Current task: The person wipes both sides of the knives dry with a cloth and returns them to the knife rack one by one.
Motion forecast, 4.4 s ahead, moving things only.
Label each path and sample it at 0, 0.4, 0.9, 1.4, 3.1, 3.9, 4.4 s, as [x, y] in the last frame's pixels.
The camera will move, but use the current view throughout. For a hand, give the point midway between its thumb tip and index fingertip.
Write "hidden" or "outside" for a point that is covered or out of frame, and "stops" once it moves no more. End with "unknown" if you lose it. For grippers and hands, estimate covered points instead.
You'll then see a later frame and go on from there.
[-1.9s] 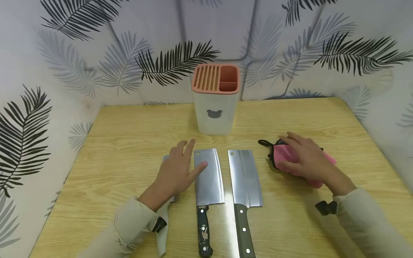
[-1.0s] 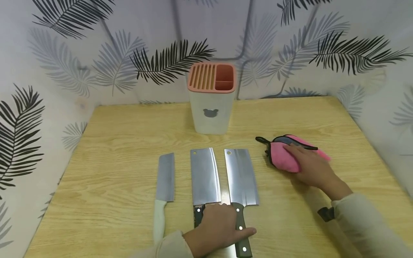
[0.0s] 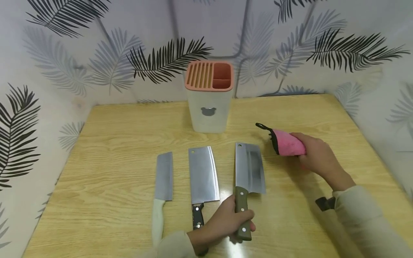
pink cloth with black trim: [288, 143] [272, 143] [245, 167] [258, 152] [247, 158] [311, 112] [306, 126]
cleaver with olive-green handle: [248, 177] [251, 179] [253, 127] [263, 117] [257, 118] [261, 152] [254, 148]
left hand: [248, 202] [249, 196] [243, 190] [240, 190] [237, 180] [245, 187] [246, 175]
right hand: [289, 142] [271, 144] [239, 172] [253, 152] [246, 156] [300, 115] [298, 120]

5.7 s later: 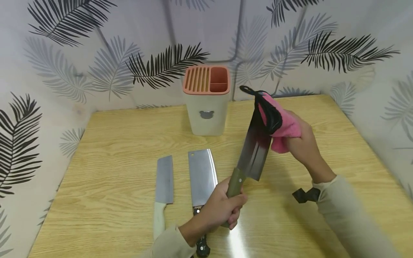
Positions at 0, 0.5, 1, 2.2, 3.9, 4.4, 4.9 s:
pink cloth with black trim: [279, 121] [316, 105] [236, 175] [301, 116] hidden [284, 139] [239, 169]
cleaver with olive-green handle: [254, 155] [254, 152] [247, 125] [249, 148] [262, 152] [247, 151] [252, 129]
left hand: [243, 191] [245, 178] [237, 179] [244, 185] [249, 187] [253, 184] unknown
right hand: [276, 119] [306, 98] [236, 174] [292, 115] unknown

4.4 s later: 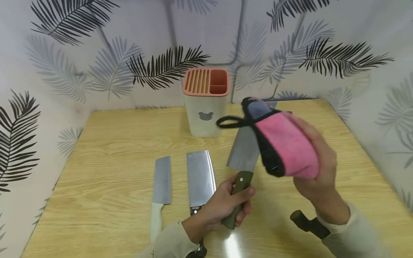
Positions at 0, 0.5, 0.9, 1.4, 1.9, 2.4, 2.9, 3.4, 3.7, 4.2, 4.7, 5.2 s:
pink cloth with black trim: [282, 140] [237, 169] [244, 153] [269, 127] [306, 118] [244, 174] [253, 151] [272, 128] [290, 114] [306, 111] [304, 123] [298, 133]
cleaver with olive-green handle: [245, 153] [251, 131] [255, 113] [250, 160] [253, 154] [256, 127] [263, 115] [249, 162] [258, 154] [254, 155] [248, 159] [241, 164]
right hand: [284, 131] [230, 171] [238, 154] [267, 128] [296, 117] [242, 173] [253, 156] [270, 132] [291, 108] [311, 101] [311, 118] [305, 126]

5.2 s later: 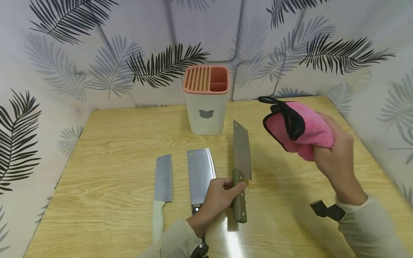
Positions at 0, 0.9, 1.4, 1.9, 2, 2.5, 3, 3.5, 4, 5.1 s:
pink cloth with black trim: [299, 130] [291, 134] [287, 138] [286, 141] [285, 141] [282, 145] [278, 146] [268, 146] [268, 141] [252, 139]
cleaver with olive-green handle: [242, 161] [243, 171] [244, 177] [244, 179] stops
cleaver with black handle: [201, 186] [201, 186] [201, 186] [201, 186] [201, 186] [201, 186] [200, 183] [199, 176] [213, 172] [233, 171]
left hand: [244, 180] [242, 193] [239, 191] [237, 191] [235, 191] [200, 205] [192, 203] [197, 192] [213, 195] [222, 193]
right hand: [306, 123] [297, 127] [294, 133] [291, 134] [292, 135] [295, 147] [288, 146] [274, 138] [255, 148] [248, 140]

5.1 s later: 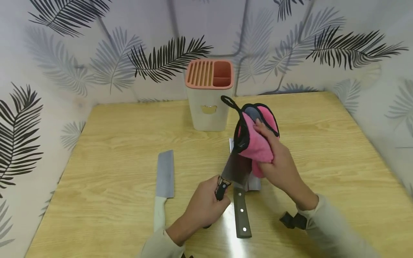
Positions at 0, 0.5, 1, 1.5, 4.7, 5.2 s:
pink cloth with black trim: [256, 136] [291, 129] [233, 176] [238, 165] [224, 182] [254, 138]
cleaver with black handle: [236, 170] [239, 161] [249, 133] [253, 125] [242, 133] [238, 166]
left hand: [225, 191] [225, 191] [225, 179] [228, 186] [235, 180] [234, 193]
right hand: [252, 138] [283, 128] [229, 178] [237, 164] [226, 179] [252, 135]

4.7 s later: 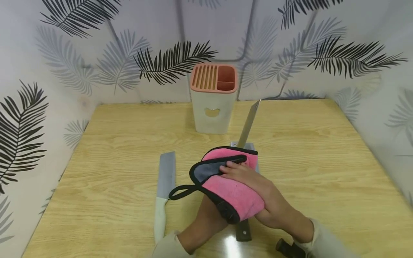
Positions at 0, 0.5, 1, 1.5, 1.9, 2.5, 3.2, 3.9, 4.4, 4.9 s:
pink cloth with black trim: [227, 183] [257, 141] [303, 102] [287, 124] [224, 170] [240, 139] [288, 116] [237, 156] [260, 129] [297, 120]
cleaver with black handle: [245, 136] [240, 168] [248, 161] [227, 157] [232, 125] [224, 165] [233, 152] [249, 120] [236, 163] [229, 155]
left hand: [237, 182] [236, 196] [240, 191] [242, 191] [231, 177] [231, 187] [233, 188] [232, 190] [231, 196] [219, 192]
right hand: [230, 181] [255, 138] [309, 99] [291, 120] [227, 169] [241, 140] [283, 118] [235, 156] [259, 127] [298, 115]

